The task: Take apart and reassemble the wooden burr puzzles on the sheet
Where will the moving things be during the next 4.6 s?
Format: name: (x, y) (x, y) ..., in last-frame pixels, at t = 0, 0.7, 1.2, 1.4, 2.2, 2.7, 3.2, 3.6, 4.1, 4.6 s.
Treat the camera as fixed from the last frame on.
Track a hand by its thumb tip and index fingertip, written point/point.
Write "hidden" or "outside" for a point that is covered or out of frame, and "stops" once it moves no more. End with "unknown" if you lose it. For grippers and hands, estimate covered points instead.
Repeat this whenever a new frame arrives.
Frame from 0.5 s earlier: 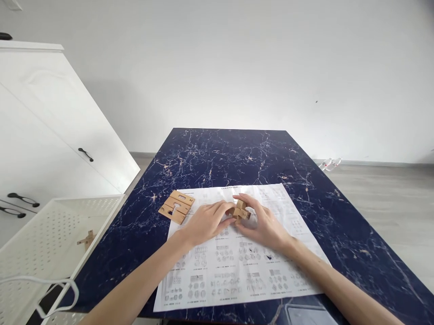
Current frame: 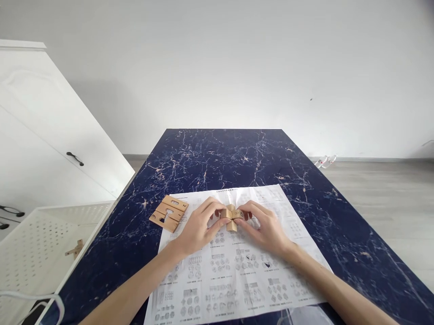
notched wooden burr piece: (231, 216) (226, 225) (225, 235) (225, 235) (220, 210) (220, 208) (223, 213) (224, 213) (212, 211) (218, 225)
left hand: (229, 219)/(227, 216) (239, 248)/(240, 225) (232, 260)/(236, 252) (228, 258)/(242, 247) (228, 210)/(225, 211) (228, 210)/(234, 207) (224, 223)/(239, 213) (221, 211)/(232, 206) (224, 207)/(228, 206) (233, 225)/(228, 208)
right hand: (238, 218)/(237, 217) (238, 224)/(235, 225) (237, 235)/(228, 230) (235, 235)/(225, 228) (236, 219)/(232, 208) (233, 223)/(232, 227) (233, 225)/(235, 232) (235, 223)/(242, 231) (240, 220)/(249, 229) (244, 207)/(245, 212)

